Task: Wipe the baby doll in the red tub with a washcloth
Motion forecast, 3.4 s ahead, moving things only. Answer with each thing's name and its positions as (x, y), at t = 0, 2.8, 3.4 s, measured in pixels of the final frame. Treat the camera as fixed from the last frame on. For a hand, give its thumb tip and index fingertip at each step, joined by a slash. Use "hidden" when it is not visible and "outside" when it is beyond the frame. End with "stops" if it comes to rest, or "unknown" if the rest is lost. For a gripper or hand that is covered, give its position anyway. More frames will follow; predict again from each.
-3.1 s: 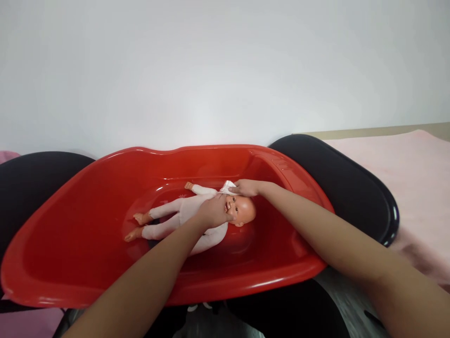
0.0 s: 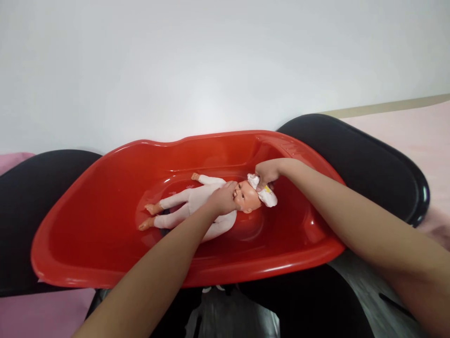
right hand: (258, 197)/(263, 190) (252, 182)/(257, 184) unknown

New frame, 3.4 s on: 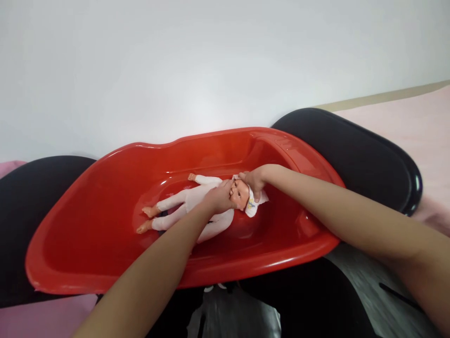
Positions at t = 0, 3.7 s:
left hand: (239, 207)/(237, 186) (233, 199)/(232, 182)

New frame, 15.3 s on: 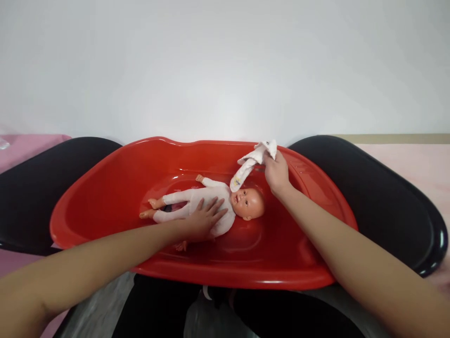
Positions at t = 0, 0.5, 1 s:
baby doll in white suit: (208, 206) (208, 201) (208, 195)
left hand: (213, 235)/(226, 213) (211, 229)/(228, 226) (201, 204)/(213, 199)

